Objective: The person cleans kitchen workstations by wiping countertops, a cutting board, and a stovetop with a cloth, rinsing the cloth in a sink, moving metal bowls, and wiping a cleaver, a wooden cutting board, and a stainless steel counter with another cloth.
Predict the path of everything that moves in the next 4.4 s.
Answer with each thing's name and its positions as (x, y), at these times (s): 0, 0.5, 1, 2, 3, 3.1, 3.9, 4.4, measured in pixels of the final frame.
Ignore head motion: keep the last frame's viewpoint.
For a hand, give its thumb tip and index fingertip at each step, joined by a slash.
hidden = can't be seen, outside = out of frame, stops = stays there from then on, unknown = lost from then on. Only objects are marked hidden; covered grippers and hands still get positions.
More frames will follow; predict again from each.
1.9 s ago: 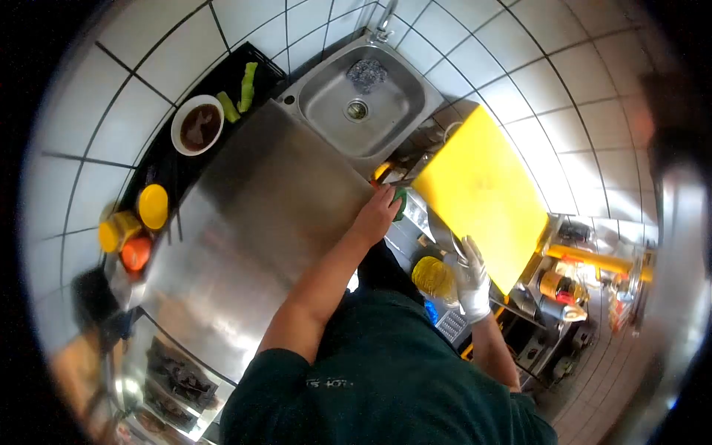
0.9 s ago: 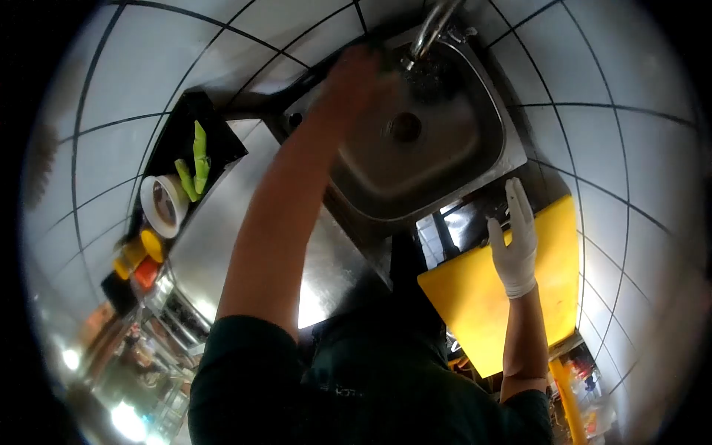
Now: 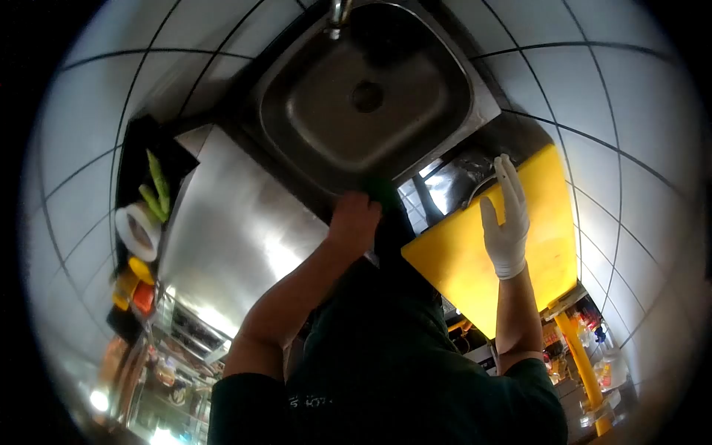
green cloth: (378, 195) (487, 78) (373, 46) (356, 83) hidden hidden (347, 87) (379, 83)
left hand: (373, 215)/(372, 210) (491, 88)/(477, 80) (362, 44)/(352, 47) (313, 72)/(310, 81) (337, 79)/(328, 57) (336, 77)/(329, 58) (323, 75)/(335, 74) (365, 73)/(359, 61)
right hand: (486, 197)/(498, 164) (515, 206)/(532, 172) (448, 57)/(463, 17) (365, 56)/(366, 46) (346, 51)/(323, 60) (341, 53)/(321, 62) (415, 20)/(406, 30) (387, 48)/(372, 41)

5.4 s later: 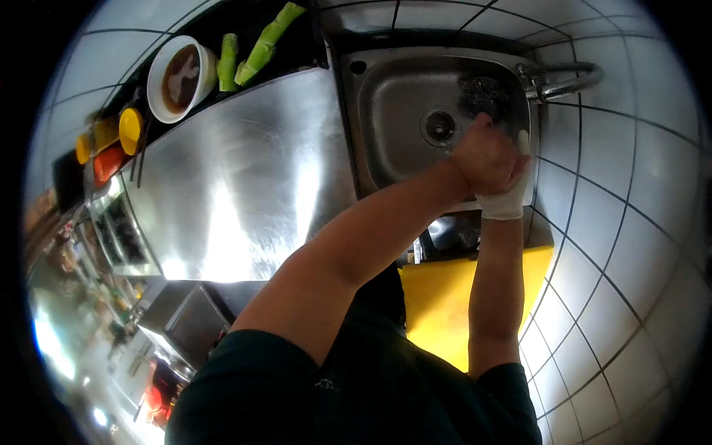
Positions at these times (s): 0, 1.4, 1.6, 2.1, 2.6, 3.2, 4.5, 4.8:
green cloth: hidden hidden hidden (517, 153) (430, 218) (278, 228) (271, 266) (284, 256)
left hand: (521, 164)/(506, 163) (532, 173)/(513, 177) (524, 168)/(510, 168) (498, 169)/(494, 153) (277, 346)/(286, 336) (206, 382)/(213, 385) (207, 370)/(207, 367) (198, 352)/(200, 348)

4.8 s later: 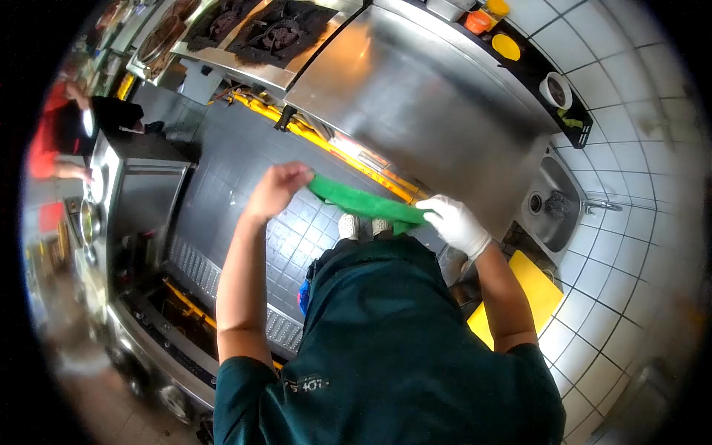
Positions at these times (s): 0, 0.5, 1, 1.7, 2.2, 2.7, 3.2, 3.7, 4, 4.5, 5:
green cloth: (365, 204) (412, 146) (425, 143) (425, 143) (425, 143) hidden hidden hidden hidden hidden hidden
left hand: (312, 175)/(312, 177) (372, 146)/(365, 118) (283, 329)/(284, 332) (223, 266)/(224, 266) (253, 261)/(257, 266) (211, 195)/(209, 195) (179, 160)/(175, 159) (159, 184)/(158, 185) (139, 188)/(142, 190) (144, 205)/(147, 207) (144, 181)/(148, 187)
right hand: (425, 214)/(421, 205) (447, 152)/(459, 124) (327, 116)/(328, 76) (205, 139)/(191, 113) (180, 87)/(178, 63) (209, 60)/(202, 43) (210, 70)/(198, 56) (150, 103)/(142, 95) (126, 120)/(122, 114) (113, 114)/(111, 114) (101, 111)/(101, 114)

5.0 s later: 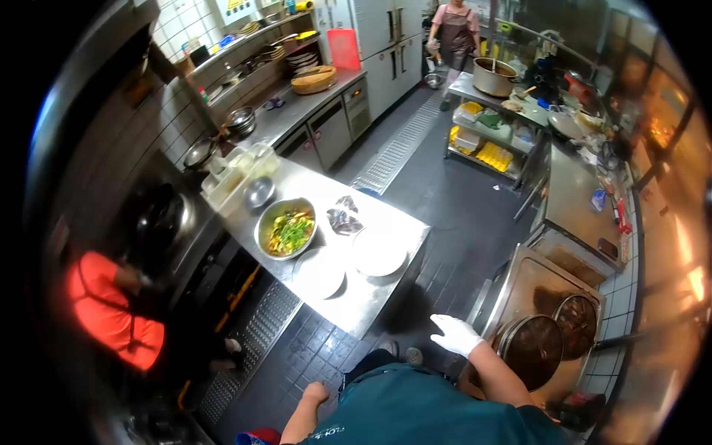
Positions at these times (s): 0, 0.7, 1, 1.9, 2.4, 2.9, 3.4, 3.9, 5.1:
left hand: (327, 391)/(324, 387) (408, 255)/(411, 240) (441, 210)/(441, 200) (443, 172)/(439, 168) (422, 127)/(423, 128) (393, 123)/(391, 125) (396, 160)/(396, 168) (340, 142)/(338, 148) (292, 115)/(291, 118)
right hand: (434, 336)/(435, 316) (444, 293)/(446, 282) (476, 239)/(475, 235) (510, 172)/(511, 170) (478, 133)/(479, 131) (439, 99)/(439, 100) (390, 81)/(386, 82) (348, 81)/(345, 84) (334, 86)/(332, 88)

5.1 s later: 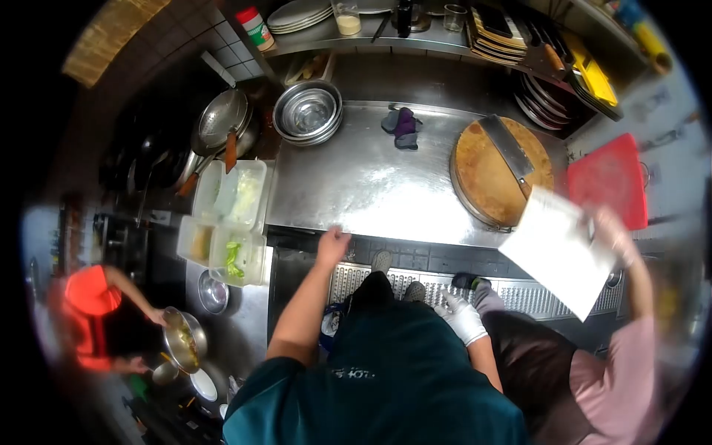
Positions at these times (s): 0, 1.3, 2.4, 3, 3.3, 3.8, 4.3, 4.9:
stack of metal bowls: (308, 112) (377, 231) (599, 340) (631, 328) (629, 313) (618, 300) (614, 275) (614, 271)
left hand: (348, 232)/(344, 234) (351, 233)/(355, 218) (608, 321)/(607, 321) (638, 313)/(637, 312) (636, 302)/(635, 299) (623, 291)/(621, 288) (618, 271)/(618, 267) (616, 274)/(609, 267)
right hand: (437, 309)/(445, 291) (418, 219)/(421, 205) (614, 364)/(609, 357) (641, 346)/(638, 343) (642, 326)/(637, 325) (629, 311)/(624, 311) (627, 287)/(621, 287) (613, 331)/(606, 332)

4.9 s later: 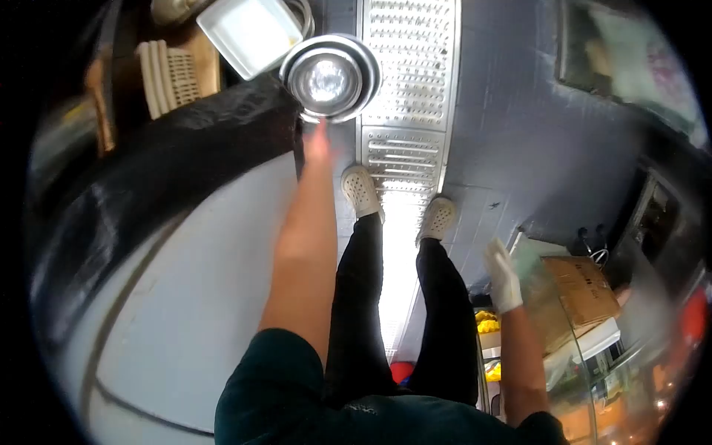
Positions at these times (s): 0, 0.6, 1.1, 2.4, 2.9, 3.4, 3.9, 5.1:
purple and gray cloth: (290, 424) (290, 424) (290, 424) (290, 424) (290, 424) (290, 424) (288, 424) (290, 441)
left hand: (323, 120)/(311, 132) (319, 403)/(304, 386) (417, 413)/(421, 406) (391, 432)/(393, 428) (367, 434)/(367, 431) (313, 435)/(306, 437) (292, 422)/(285, 423) (297, 440)/(288, 441)
right hand: (497, 256)/(495, 240) (509, 351)/(512, 319) (305, 441)/(297, 410) outside (305, 443)/(297, 443) stops

